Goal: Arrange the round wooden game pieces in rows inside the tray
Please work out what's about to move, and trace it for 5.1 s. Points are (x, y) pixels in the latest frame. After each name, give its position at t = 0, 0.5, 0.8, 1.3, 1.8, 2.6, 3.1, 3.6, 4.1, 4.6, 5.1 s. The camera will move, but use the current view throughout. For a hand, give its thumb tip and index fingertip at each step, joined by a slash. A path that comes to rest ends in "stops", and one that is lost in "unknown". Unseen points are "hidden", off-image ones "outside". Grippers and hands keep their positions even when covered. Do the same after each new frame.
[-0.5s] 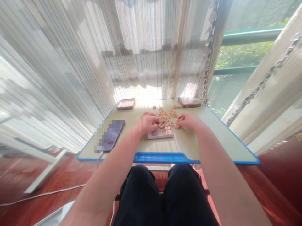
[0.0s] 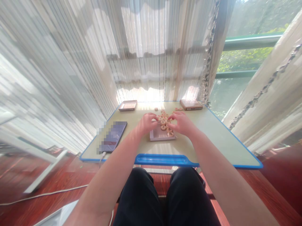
round wooden game piece: hidden hidden hidden hidden hidden hidden hidden hidden (178, 128) (178, 129) (165, 129)
left hand: (155, 122)/(159, 121) (159, 125)/(160, 125) (161, 127)/(161, 127) (162, 128)/(162, 127) (163, 128)/(162, 128) (162, 128)/(162, 129) (157, 126)/(160, 126) (157, 126)/(161, 126) (157, 124)/(161, 125) (156, 122)/(160, 124) (158, 121)/(159, 120)
right hand: (169, 123)/(169, 120) (163, 127)/(164, 125) (163, 128)/(164, 126) (163, 128)/(164, 126) (164, 127)/(163, 126) (164, 126)/(165, 126) (171, 120)/(169, 120) (176, 116)/(174, 117) (177, 117)/(174, 118) (178, 121)/(175, 121) (167, 127)/(164, 121)

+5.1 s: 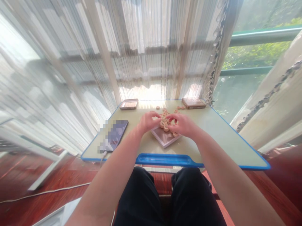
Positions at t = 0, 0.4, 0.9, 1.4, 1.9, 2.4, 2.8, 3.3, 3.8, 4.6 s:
left hand: (160, 120)/(161, 119) (155, 126)/(157, 126) (161, 121)/(159, 123) stops
right hand: (169, 127)/(166, 120) (169, 128)/(167, 125) (162, 134)/(162, 132) (164, 134)/(163, 133) (166, 132)/(165, 133) (170, 133)/(165, 136) (170, 133)/(167, 136) (171, 132)/(167, 135) (171, 126)/(169, 126) (173, 128)/(171, 131)

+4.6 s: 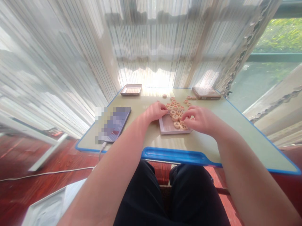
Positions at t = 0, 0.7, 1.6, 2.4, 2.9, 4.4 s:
left hand: (168, 111)/(167, 113) (168, 111)/(167, 113) (168, 111)/(166, 114) (165, 107)/(166, 110) (163, 106)/(166, 110) (175, 126)/(172, 108)
right hand: (185, 120)/(182, 124) (183, 124)/(180, 125) (178, 122)/(178, 124) (183, 109)/(181, 109) (182, 108)/(179, 108) (182, 110)/(179, 108)

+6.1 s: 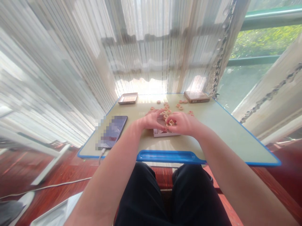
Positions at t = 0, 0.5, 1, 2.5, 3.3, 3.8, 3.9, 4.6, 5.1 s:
round wooden game piece: hidden hidden hidden (159, 129) (163, 130) (169, 131) stops
left hand: (165, 131)/(165, 110) (161, 107)/(164, 106) (158, 109)/(157, 114) (161, 130)/(160, 126) (162, 128)/(161, 126) (167, 132)/(160, 127) stops
right hand: (169, 127)/(169, 126) (180, 111)/(178, 113) (182, 112)/(179, 112) (181, 114)/(180, 111) (182, 107)/(183, 112) (181, 110)/(180, 112) (181, 111)/(180, 112) (180, 111)/(183, 113) (182, 111)/(183, 113)

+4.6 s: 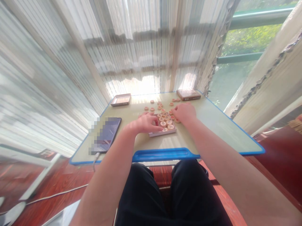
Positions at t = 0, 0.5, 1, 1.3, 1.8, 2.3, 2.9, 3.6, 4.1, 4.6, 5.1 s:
round wooden game piece: (165, 129) (163, 123) stops
round wooden game piece: hidden hidden (176, 112) (175, 113) (160, 119) (160, 121) (161, 122) (160, 122) hidden hidden hidden
left hand: (163, 129)/(157, 127) (161, 131)/(157, 127) (150, 118)/(155, 113) (151, 115)/(155, 113) (149, 112)/(153, 110) (148, 112)/(153, 110) (148, 112)/(153, 110) (150, 112)/(153, 110) (155, 114)/(157, 114) stops
right hand: (173, 109)/(176, 111) (175, 109)/(177, 111) (174, 111)/(176, 110) (176, 110)/(176, 108) (162, 120)/(160, 118) (162, 123)/(161, 123) (161, 124)/(161, 125) (162, 120)/(161, 119) (168, 112)/(167, 112) stops

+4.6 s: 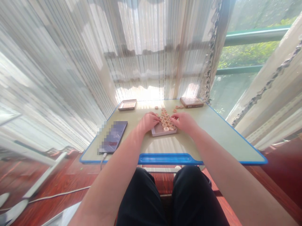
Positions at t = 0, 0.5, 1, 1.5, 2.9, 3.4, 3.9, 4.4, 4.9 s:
left hand: (158, 121)/(160, 121) (158, 121)/(160, 120) (157, 120)/(161, 117) (158, 120)/(162, 117) (164, 123)/(164, 120) (163, 128)/(166, 119) (165, 128)/(165, 119) (165, 128)/(165, 120) (156, 118)/(157, 115)
right hand: (171, 119)/(171, 120) (172, 118)/(171, 119) (170, 118)/(168, 117) (167, 117)/(165, 117) (171, 118)/(169, 119) (169, 120)/(167, 118) (167, 130)/(164, 119) (168, 130)/(165, 120) (177, 116)/(176, 114)

